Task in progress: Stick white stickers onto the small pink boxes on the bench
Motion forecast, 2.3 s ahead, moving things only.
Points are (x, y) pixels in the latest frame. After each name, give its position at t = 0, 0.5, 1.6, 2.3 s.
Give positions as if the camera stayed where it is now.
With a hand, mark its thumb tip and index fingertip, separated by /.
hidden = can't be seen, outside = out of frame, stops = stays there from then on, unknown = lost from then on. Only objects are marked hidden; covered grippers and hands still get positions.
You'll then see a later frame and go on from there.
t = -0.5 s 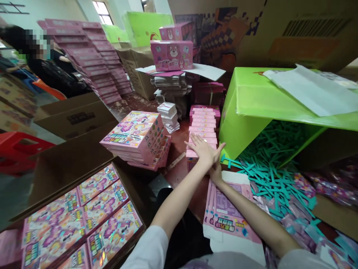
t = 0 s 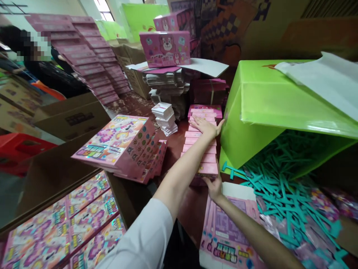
row of small pink boxes: (201, 146) (200, 143) (195, 160) (181, 171)
left hand: (223, 119)/(199, 117) (202, 88)/(197, 100) (178, 205)/(178, 196) (162, 200)/(159, 198)

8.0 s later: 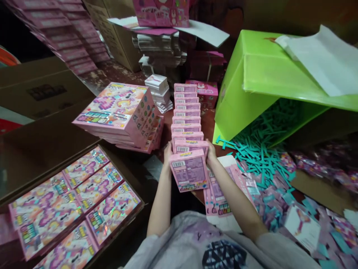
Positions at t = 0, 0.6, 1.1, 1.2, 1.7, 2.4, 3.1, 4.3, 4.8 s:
row of small pink boxes: (187, 123) (187, 125) (187, 125) (187, 125) (187, 125) (187, 125) (187, 125) (191, 131) (193, 131)
small pink box: (189, 171) (193, 178) (198, 187) (198, 186) (195, 172) (197, 190) (198, 182) (199, 170) (201, 169)
stack of flat pink cartons: (225, 191) (236, 189) (239, 186) (239, 186) (234, 184) stops
left hand: (166, 141)/(175, 138) (192, 175)/(175, 161) (196, 189)/(175, 173) (195, 187)/(178, 173) (193, 184)/(177, 167) (187, 201)/(190, 198) (209, 203)/(213, 189) (196, 180)/(177, 162) (196, 182)/(178, 164)
right hand: (207, 139)/(203, 138) (213, 206)/(214, 183) (218, 202)/(220, 179) (215, 205)/(218, 180) (206, 183)/(208, 170) outside (230, 171)/(236, 154) unknown

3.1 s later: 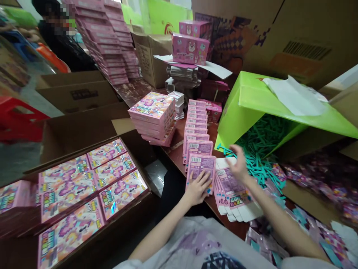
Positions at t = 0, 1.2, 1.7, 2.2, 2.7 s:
small pink box: (201, 173) (202, 165) stops
left hand: (208, 192)/(213, 179) (198, 174)/(185, 157) (199, 177)/(185, 159) (200, 175)/(181, 158) (201, 179)/(188, 168)

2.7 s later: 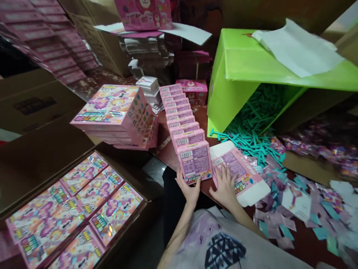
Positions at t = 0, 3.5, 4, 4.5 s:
row of small pink boxes: (181, 123) (177, 134) stops
small pink box: (195, 163) (192, 183) stops
stack of flat pink cartons: (237, 173) (237, 211) stops
white sticker sheet: (298, 49) hidden (250, 168) (250, 174)
left hand: (198, 178)/(180, 170) outside/(196, 191) (152, 192)/(173, 170) (154, 198)/(182, 173)

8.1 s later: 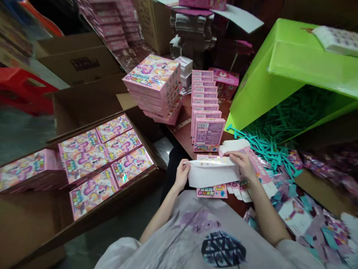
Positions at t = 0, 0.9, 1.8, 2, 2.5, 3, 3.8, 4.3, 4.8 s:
white sticker sheet: (214, 172) (202, 160) (191, 152) (196, 146) (195, 147) (202, 156) (200, 157) (198, 153) (201, 160)
left hand: (191, 164)/(189, 165) (202, 161)/(198, 154) (192, 150)/(189, 149) (194, 142)/(189, 138) (197, 139)/(193, 136) (195, 140)/(193, 141) (188, 143)/(186, 144) (189, 143)/(186, 138) (198, 144)/(198, 145)
right hand: (230, 156)/(226, 155) (208, 157)/(209, 157) (204, 151)/(202, 149) (207, 142)/(204, 141) (206, 140)/(203, 140) (205, 146)/(203, 148) (211, 121)/(211, 120) (206, 148)/(204, 147) (204, 147)/(201, 144)

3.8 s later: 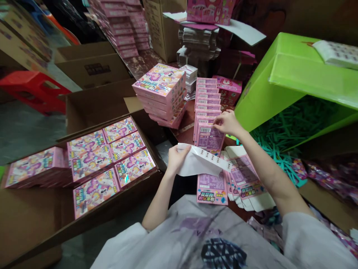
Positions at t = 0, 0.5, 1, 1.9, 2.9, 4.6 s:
white sticker sheet: (201, 161) (200, 156) (203, 163) (200, 156) (200, 149) (194, 145)
left hand: (190, 146)/(189, 147) (191, 146)/(189, 142) (200, 147)/(200, 149) (194, 140)/(196, 143) (195, 135)/(196, 137) (186, 133)/(188, 133)
right hand: (213, 126)/(214, 126) (207, 153)/(206, 151) (205, 151)/(203, 148) (210, 119)/(210, 118) (213, 110)/(214, 111) (208, 103)/(209, 104)

